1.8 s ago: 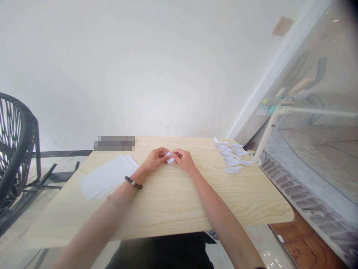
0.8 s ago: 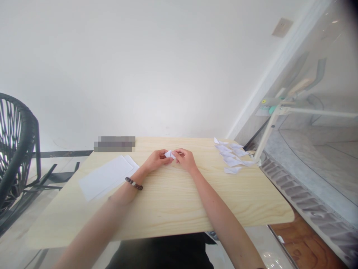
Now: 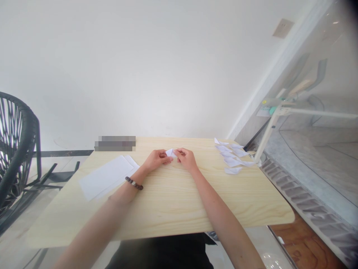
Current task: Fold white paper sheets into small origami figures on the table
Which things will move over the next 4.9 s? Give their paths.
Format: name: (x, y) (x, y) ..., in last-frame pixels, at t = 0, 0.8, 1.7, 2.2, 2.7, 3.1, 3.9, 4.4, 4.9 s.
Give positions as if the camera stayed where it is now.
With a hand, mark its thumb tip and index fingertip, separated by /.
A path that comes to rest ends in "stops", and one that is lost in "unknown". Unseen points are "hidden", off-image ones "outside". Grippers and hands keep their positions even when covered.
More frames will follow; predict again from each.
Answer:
left hand: (172, 159)/(171, 158) (171, 156)/(171, 155) (169, 157)/(170, 157) (169, 159)/(170, 157) (169, 159)/(171, 157) (169, 159)/(171, 156) (170, 154)/(171, 155) (169, 153)/(172, 153) (170, 153)/(169, 145)

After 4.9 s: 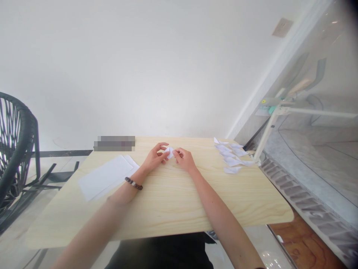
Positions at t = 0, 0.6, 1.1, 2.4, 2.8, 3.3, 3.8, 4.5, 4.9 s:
left hand: (169, 153)/(169, 145) (171, 154)/(171, 153) (170, 154)/(171, 152) (169, 155)/(170, 156) (169, 154)/(170, 155) (169, 154)/(170, 156) (168, 151)/(169, 150) stops

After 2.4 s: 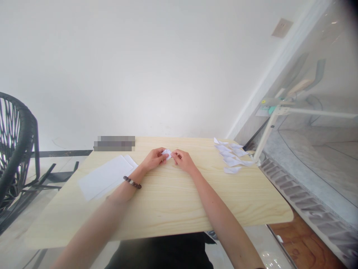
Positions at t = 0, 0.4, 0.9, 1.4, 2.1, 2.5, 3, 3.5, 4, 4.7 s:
left hand: (169, 156)/(170, 156) (169, 155)/(170, 155) (169, 154)/(170, 156) (168, 151)/(169, 150) (169, 152)/(169, 150) (170, 155)/(169, 150) (169, 155)/(169, 151) (170, 155)/(170, 151) (169, 155)/(170, 152) (169, 153)/(169, 149)

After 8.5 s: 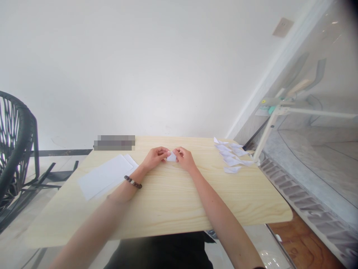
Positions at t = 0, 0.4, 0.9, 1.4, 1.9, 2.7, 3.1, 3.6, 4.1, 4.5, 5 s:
right hand: (175, 151)/(174, 154) (176, 151)/(174, 154) (175, 151)/(174, 154) (178, 149)/(176, 152) (177, 150)/(175, 152) (174, 152)/(174, 153) (174, 153)/(173, 153) (173, 153)/(172, 154) (172, 155)/(173, 158) (172, 155)/(172, 159) (170, 159)/(171, 163)

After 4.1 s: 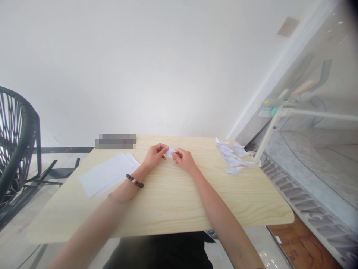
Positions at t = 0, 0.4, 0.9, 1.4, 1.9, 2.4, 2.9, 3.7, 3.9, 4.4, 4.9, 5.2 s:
left hand: (169, 148)/(170, 149) (169, 150)/(172, 152) (169, 149)/(171, 151) (169, 149)/(170, 149) (172, 153)/(173, 153) (171, 153)/(172, 154) (172, 153)/(173, 153) (168, 148)/(170, 148) (166, 145)/(167, 146) (162, 143)/(164, 145) (171, 155)/(171, 150) (170, 156)/(172, 152)
right hand: (173, 154)/(174, 157) (173, 154)/(173, 158) (171, 158)/(172, 162) (175, 151)/(174, 151) (175, 152)/(174, 152) (175, 153)/(174, 153) (175, 153)/(174, 153) (177, 149)/(176, 150) (179, 148)/(177, 148) (181, 146)/(179, 146) (179, 148)/(177, 149) (179, 149)/(177, 149)

